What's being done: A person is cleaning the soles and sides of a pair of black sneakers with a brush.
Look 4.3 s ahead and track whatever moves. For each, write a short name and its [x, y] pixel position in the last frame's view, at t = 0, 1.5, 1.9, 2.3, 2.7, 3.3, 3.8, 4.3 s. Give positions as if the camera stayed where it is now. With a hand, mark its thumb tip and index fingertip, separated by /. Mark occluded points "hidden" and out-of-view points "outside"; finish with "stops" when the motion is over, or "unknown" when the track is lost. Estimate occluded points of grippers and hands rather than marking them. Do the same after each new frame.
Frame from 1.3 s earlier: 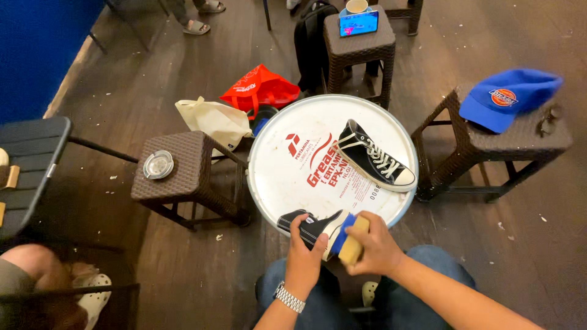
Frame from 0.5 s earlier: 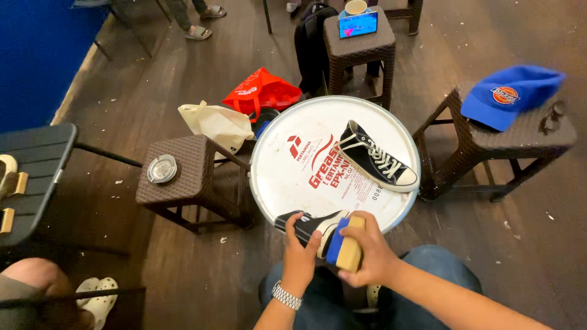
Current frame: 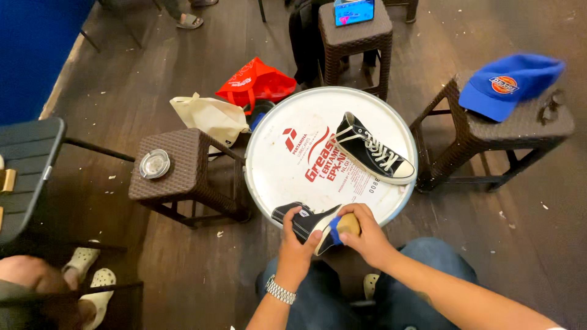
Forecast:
wooden brush with blue bristles: [345, 227] [330, 240] [333, 233] [346, 215] [359, 208] [345, 219] [346, 217] [340, 223]
right hand: [343, 233]/[342, 214] [328, 248]/[327, 230] [333, 238]/[338, 222] [344, 222]/[352, 209] [351, 213]/[361, 205] [342, 223]/[352, 211] [342, 222]/[352, 213] [340, 226]/[347, 214]

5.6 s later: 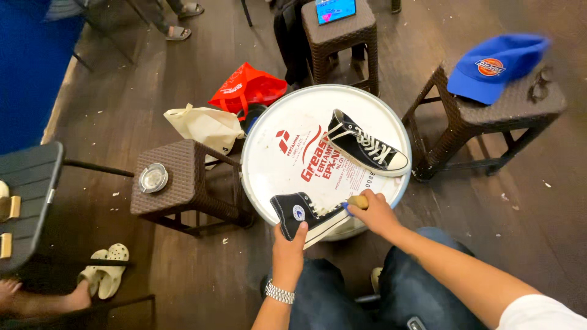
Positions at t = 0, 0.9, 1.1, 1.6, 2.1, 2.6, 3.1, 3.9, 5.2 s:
black high-top sneaker: [312, 218] [315, 219] [314, 221] [309, 218] [309, 210] [313, 209] [320, 213] [349, 232] [340, 239]
wooden brush with blue bristles: [356, 203] [356, 206] [340, 219] [338, 223] [335, 231] [334, 238] [368, 187] [367, 200] [361, 197]
left hand: [303, 222]/[290, 219] [322, 231]/[293, 214] [325, 236]/[296, 214] [320, 229]/[290, 212] [311, 221]/[291, 213] [314, 226]/[293, 216] [317, 246]/[292, 215] [333, 267]/[341, 241] [340, 257]/[325, 230]
right hand: [346, 211]/[355, 205] [346, 216]/[354, 201] [337, 226]/[346, 210] [333, 231]/[339, 210] [328, 245]/[334, 214] [326, 258]/[331, 218] [359, 207]/[363, 180] [353, 205]/[369, 196] [351, 197]/[357, 193]

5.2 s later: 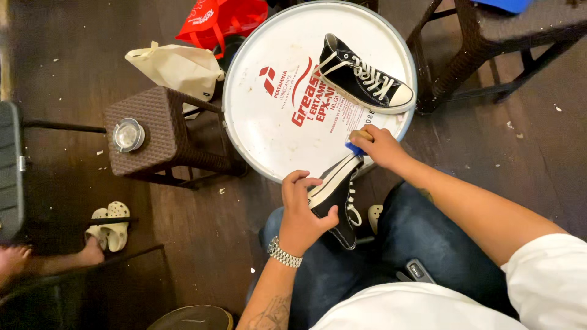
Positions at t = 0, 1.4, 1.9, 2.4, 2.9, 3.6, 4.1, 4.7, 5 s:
black high-top sneaker: [337, 191] [335, 195] [333, 201] [325, 194] [326, 196] [329, 197] [331, 195] [333, 191] [332, 197]
wooden brush with blue bristles: [359, 140] [360, 150] [346, 159] [352, 151] [348, 154] [348, 153] [352, 150] [361, 145] [348, 153]
left hand: [337, 210]/[319, 182] [335, 200]/[317, 184] [336, 203]/[313, 179] [321, 196]/[299, 172] [320, 197]/[300, 172] [323, 198]/[305, 183] stops
right hand: [348, 141]/[354, 135] [354, 158]/[360, 146] [342, 165]/[350, 152] [352, 155]/[359, 147] [348, 157]/[354, 148] [344, 168]/[343, 147] [344, 169]/[345, 147] [355, 149]/[365, 145] [341, 168]/[342, 148]

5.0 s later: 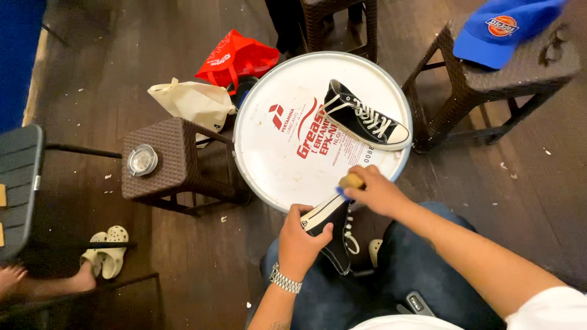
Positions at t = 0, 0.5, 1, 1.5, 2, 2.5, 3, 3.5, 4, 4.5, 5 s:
black high-top sneaker: [334, 224] [334, 219] [336, 219] [336, 220] [335, 219] [333, 222] [332, 220] [330, 216] [327, 218] [327, 235] [323, 230]
wooden brush with blue bristles: [349, 183] [360, 175] [361, 174] [364, 174] [365, 174] [352, 177] [353, 177] [359, 175] [353, 180] [326, 211] [330, 209]
left hand: [329, 227]/[311, 212] [328, 225]/[310, 211] [331, 226]/[311, 211] [331, 227]/[313, 212] [329, 226]/[310, 212] [329, 225]/[311, 212] [329, 224]/[310, 211] [324, 222]/[306, 211] [318, 218]/[302, 212] stops
right hand: [343, 197]/[344, 178] [350, 185]/[355, 174] [351, 182]/[356, 172] [357, 176]/[362, 170] [357, 178]/[364, 174] [350, 184]/[354, 176] [352, 182]/[354, 175] [354, 182]/[362, 177] [353, 182]/[357, 178] [332, 213]/[330, 191] [335, 214]/[329, 192]

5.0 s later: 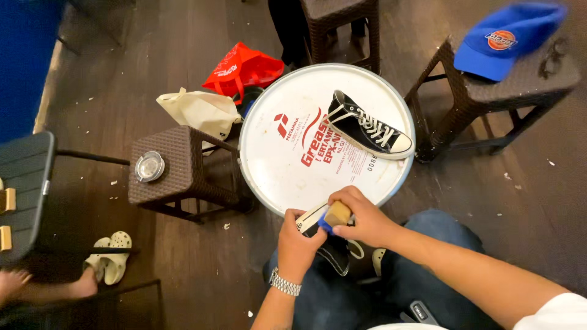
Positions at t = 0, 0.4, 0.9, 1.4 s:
black high-top sneaker: [327, 237] [319, 220] [323, 208] [328, 208]
wooden brush with blue bristles: [335, 216] [341, 198] [369, 168] [376, 163]
left hand: [323, 226]/[305, 218] [307, 213]/[291, 214] [309, 218]/[290, 210] [316, 227]/[296, 215]
right hand: [339, 221]/[334, 199] [340, 202]/[346, 186] [367, 171]/[375, 156] [367, 174]/[372, 154]

